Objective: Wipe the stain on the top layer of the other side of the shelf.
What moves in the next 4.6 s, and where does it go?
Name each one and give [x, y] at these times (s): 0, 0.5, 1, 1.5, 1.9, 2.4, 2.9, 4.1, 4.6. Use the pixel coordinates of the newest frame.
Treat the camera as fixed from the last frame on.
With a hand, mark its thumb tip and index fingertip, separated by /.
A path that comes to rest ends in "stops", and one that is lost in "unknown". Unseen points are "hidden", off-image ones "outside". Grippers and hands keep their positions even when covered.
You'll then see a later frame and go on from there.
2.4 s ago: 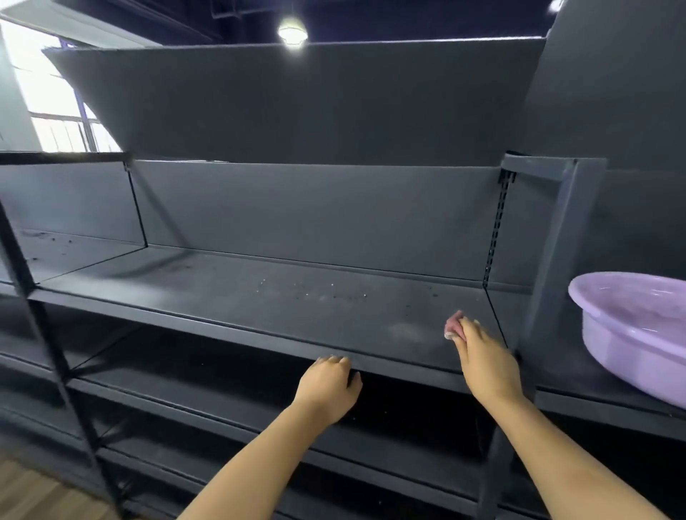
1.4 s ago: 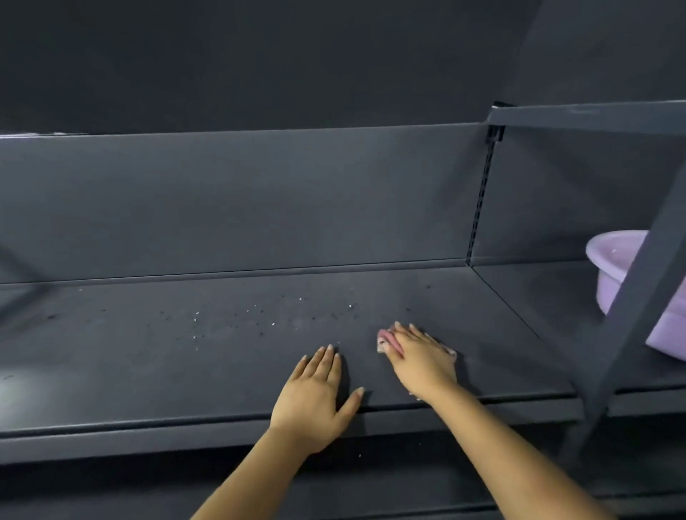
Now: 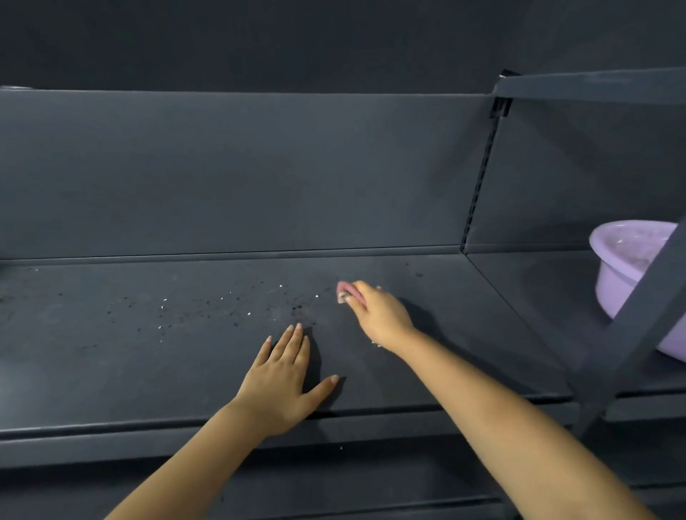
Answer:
pink cleaning cloth: [349, 294] [459, 282] [339, 291] [414, 261] [329, 267] [321, 273] [270, 301] [242, 318] [340, 338]
left hand: [333, 379]/[310, 323] [386, 355]/[363, 310] [387, 351]/[363, 305] [386, 351]/[361, 306] [383, 351]/[359, 310] [353, 362]/[346, 324] [191, 378]/[202, 327] [220, 369]/[206, 332] [134, 400]/[165, 338]
right hand: [347, 292]/[349, 291] [452, 276]/[461, 274] [334, 287]/[332, 277] [408, 256]/[412, 259] [322, 265]/[320, 256] [312, 273]/[306, 273] [259, 300]/[260, 288] [231, 315]/[235, 311] [330, 333]/[339, 329]

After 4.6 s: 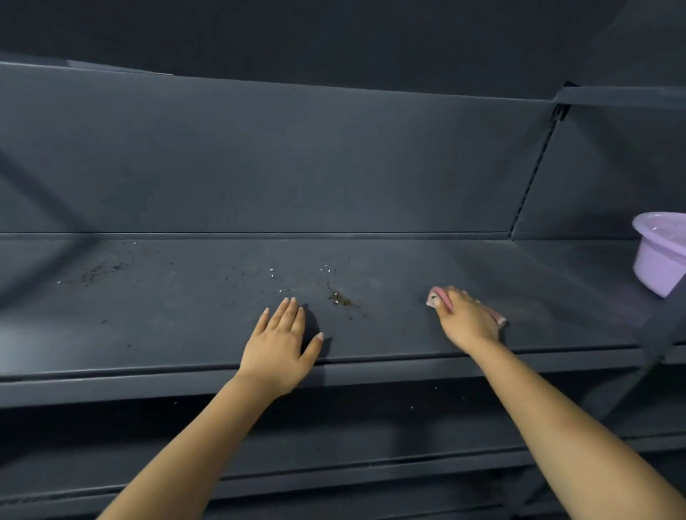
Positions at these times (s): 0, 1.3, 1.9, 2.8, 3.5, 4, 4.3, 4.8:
pink cleaning cloth: [445, 300] [291, 289] [360, 279] [371, 266] [343, 249] [281, 268] [274, 273] [371, 245]
left hand: [318, 336]/[301, 296] [306, 338]/[282, 298] [302, 338]/[279, 300] [249, 326]/[241, 292] [255, 325]/[242, 292] [257, 323]/[242, 292] [263, 324]/[242, 291] [261, 309]/[247, 285]
right hand: [439, 294]/[439, 294] [283, 284]/[287, 286] [353, 273]/[357, 272] [365, 261]/[372, 265] [342, 248]/[341, 252] [276, 268]/[271, 260] [271, 273]/[266, 263] [367, 241]/[375, 245]

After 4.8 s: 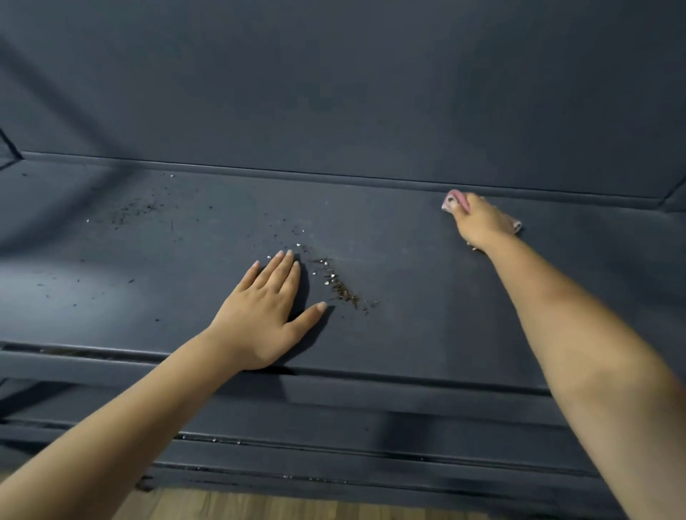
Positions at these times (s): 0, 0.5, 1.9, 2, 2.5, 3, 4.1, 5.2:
pink cleaning cloth: [460, 204] [364, 190] [433, 256] [457, 273] [309, 263] [384, 272] [338, 274] [307, 249]
left hand: [321, 305]/[299, 250] [318, 299]/[300, 246] [251, 315]/[244, 264] [234, 323]/[226, 267] [236, 321]/[227, 265] [244, 312]/[230, 267] [55, 321]/[75, 312] [47, 322]/[71, 293]
right hand: [457, 199]/[464, 203] [358, 186]/[356, 186] [427, 248]/[419, 250] [451, 266]/[448, 262] [295, 258]/[306, 247] [374, 265]/[384, 252] [328, 272]/[346, 270] [297, 243]/[314, 247]

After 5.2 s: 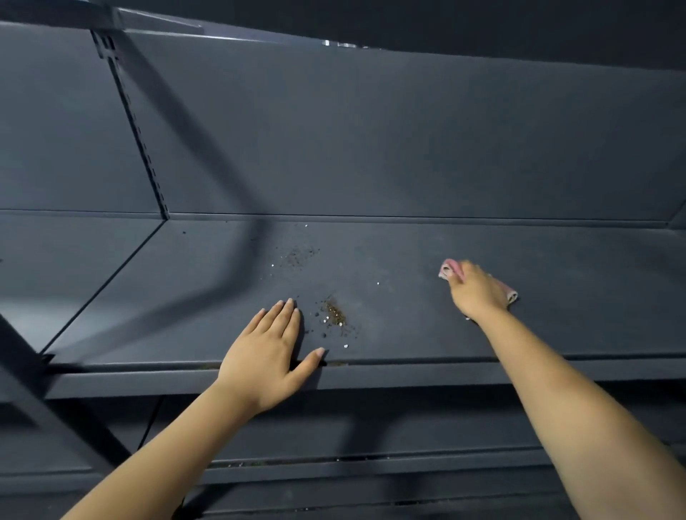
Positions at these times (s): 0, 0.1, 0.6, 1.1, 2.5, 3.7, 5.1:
pink cleaning cloth: [458, 273] [417, 269] [390, 257] [379, 245] [308, 218] [299, 303] [325, 281]
left hand: [319, 341]/[285, 324] [319, 341]/[286, 323] [303, 342]/[278, 294] [296, 334]/[265, 313] [267, 333]/[243, 305] [270, 332]/[247, 297] [268, 343]/[255, 294]
right hand: [454, 269]/[457, 272] [413, 264]/[412, 263] [388, 254]/[381, 250] [377, 241]/[378, 241] [301, 212]/[297, 218] [301, 302]/[298, 310] [326, 282]/[313, 283]

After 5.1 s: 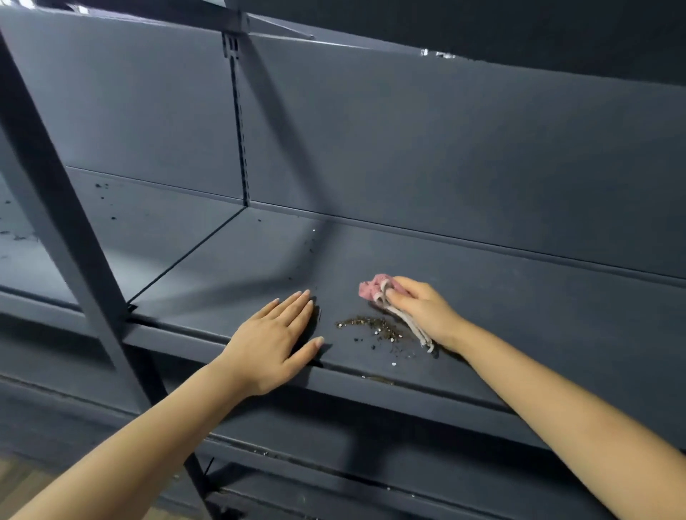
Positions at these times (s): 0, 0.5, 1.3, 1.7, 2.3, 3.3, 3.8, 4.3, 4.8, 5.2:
pink cleaning cloth: [384, 293] [430, 316] [387, 313] [285, 273] [283, 267] [320, 222] [261, 265] [346, 250] [291, 278] [336, 278]
left hand: [318, 343]/[312, 291] [242, 338]/[271, 290] [248, 333]/[273, 291] [248, 324]/[249, 312] [241, 320]/[232, 312] [238, 314]/[230, 290] [237, 311]/[228, 288] [233, 311]/[231, 284] [216, 312]/[234, 278] [201, 313]/[234, 276]
right hand: [384, 294]/[371, 293] [420, 304]/[425, 303] [386, 308]/[392, 312] [278, 260]/[282, 275] [274, 259]/[280, 263] [311, 214]/[314, 224] [254, 268]/[251, 272] [342, 243]/[333, 248] [278, 266]/[280, 283] [329, 264]/[326, 276]

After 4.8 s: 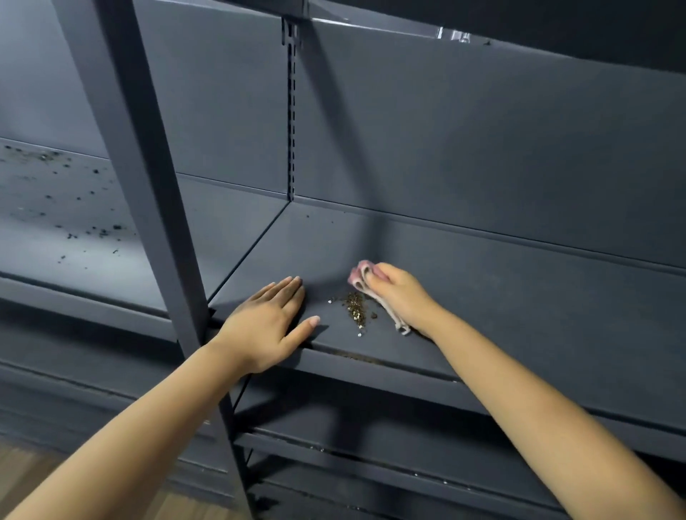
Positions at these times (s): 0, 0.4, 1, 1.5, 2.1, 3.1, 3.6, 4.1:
pink cleaning cloth: [369, 280] [415, 280] [347, 281] [376, 228] [307, 202] [320, 222] [295, 216] [304, 276]
left hand: [314, 318]/[303, 278] [305, 320]/[305, 276] [303, 319]/[305, 275] [311, 312]/[306, 271] [315, 308]/[298, 284] [315, 313]/[297, 287] [314, 311]/[299, 284] [305, 312]/[297, 305]
right hand: [357, 267]/[356, 284] [408, 265]/[401, 277] [341, 266]/[336, 274] [372, 218]/[371, 222] [299, 192]/[301, 206] [316, 219]/[310, 216] [283, 216]/[281, 208] [299, 276]/[294, 282]

